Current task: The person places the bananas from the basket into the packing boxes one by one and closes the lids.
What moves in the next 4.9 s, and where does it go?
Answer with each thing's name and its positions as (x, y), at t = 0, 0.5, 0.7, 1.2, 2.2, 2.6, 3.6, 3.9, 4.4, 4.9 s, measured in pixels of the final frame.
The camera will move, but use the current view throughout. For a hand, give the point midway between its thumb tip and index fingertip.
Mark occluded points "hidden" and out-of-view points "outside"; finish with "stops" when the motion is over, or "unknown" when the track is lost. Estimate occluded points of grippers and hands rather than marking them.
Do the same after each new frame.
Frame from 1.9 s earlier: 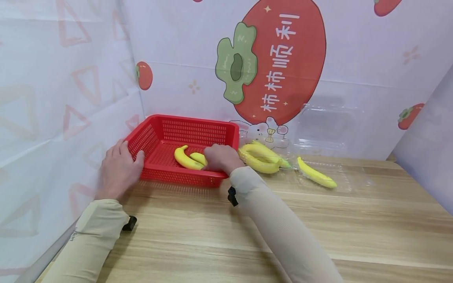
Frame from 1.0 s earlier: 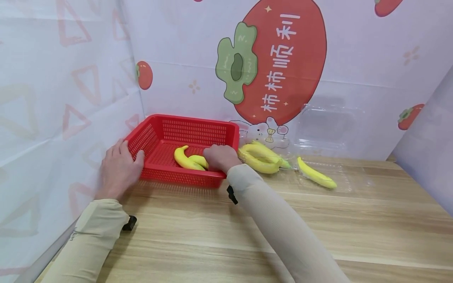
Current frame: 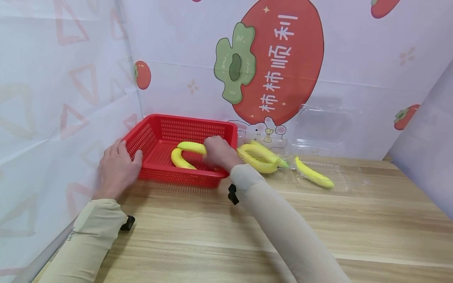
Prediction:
yellow banana: (197, 148) (200, 143) (201, 140) (202, 137) (204, 137) (205, 135) (239, 134) (253, 136) (279, 135) (297, 137)
right hand: (202, 159) (202, 143) (204, 140) (207, 137) (208, 136) (210, 135) (243, 134) (258, 137) (283, 137) (303, 139)

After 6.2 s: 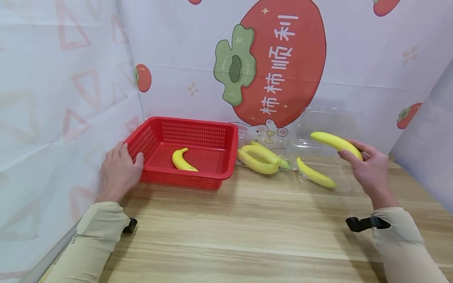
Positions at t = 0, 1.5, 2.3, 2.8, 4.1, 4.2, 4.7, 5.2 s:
yellow banana: (338, 142) (334, 152) (326, 160) (323, 165) stops
right hand: (345, 146) (344, 153) (337, 161) (335, 167) (333, 170) (333, 169) (334, 167) (335, 161)

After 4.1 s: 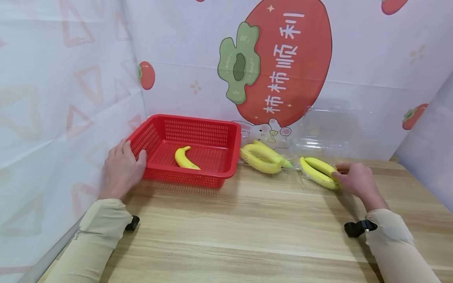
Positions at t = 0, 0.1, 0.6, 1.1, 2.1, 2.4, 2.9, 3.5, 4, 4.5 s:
right hand: (336, 170) (337, 170) (338, 167) (339, 161) (340, 156) (339, 156) (334, 155) (320, 147) (302, 140) (279, 135)

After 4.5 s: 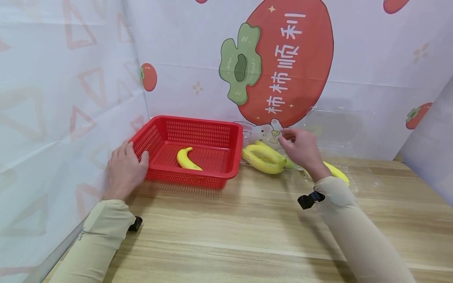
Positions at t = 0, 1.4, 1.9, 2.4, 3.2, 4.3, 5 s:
right hand: (281, 135) (229, 136) (205, 143) (189, 149) (187, 159) (197, 173) (197, 173)

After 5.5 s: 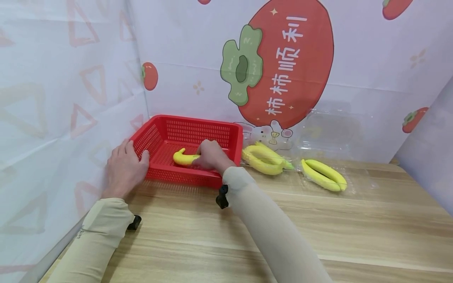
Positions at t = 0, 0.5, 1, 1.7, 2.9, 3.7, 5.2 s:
yellow banana with a hooked stem: (187, 160) (191, 140) (193, 137) (209, 143) (219, 146) (223, 147) (269, 134)
right hand: (193, 163) (196, 141) (198, 137) (218, 143) (230, 148) (235, 149) (280, 136)

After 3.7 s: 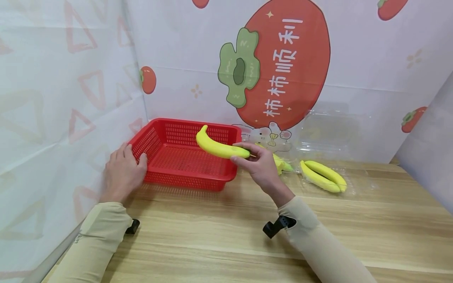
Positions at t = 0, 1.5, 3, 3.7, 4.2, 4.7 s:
yellow banana with a hooked stem: (220, 149) (266, 135) (312, 132) (325, 134) (330, 140) (329, 153)
right hand: (233, 151) (277, 137) (324, 131) (340, 135) (344, 141) (345, 155)

